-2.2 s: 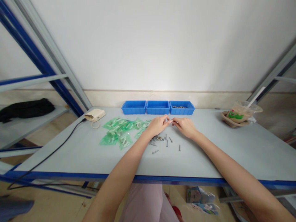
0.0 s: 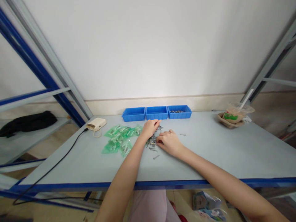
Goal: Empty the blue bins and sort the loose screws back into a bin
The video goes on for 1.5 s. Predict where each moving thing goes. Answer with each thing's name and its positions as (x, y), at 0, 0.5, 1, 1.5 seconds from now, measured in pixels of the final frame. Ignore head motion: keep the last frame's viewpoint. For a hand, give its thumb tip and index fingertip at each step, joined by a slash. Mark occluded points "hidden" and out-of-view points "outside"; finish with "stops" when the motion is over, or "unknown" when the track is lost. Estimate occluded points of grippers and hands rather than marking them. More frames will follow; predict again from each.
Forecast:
left hand: (161, 121)/(159, 128) (166, 124)/(166, 123) (164, 126)/(165, 127) (166, 126)/(165, 129)
right hand: (158, 143)/(159, 144) (172, 123)/(171, 124) (170, 125)/(169, 125) (170, 126)/(169, 126)

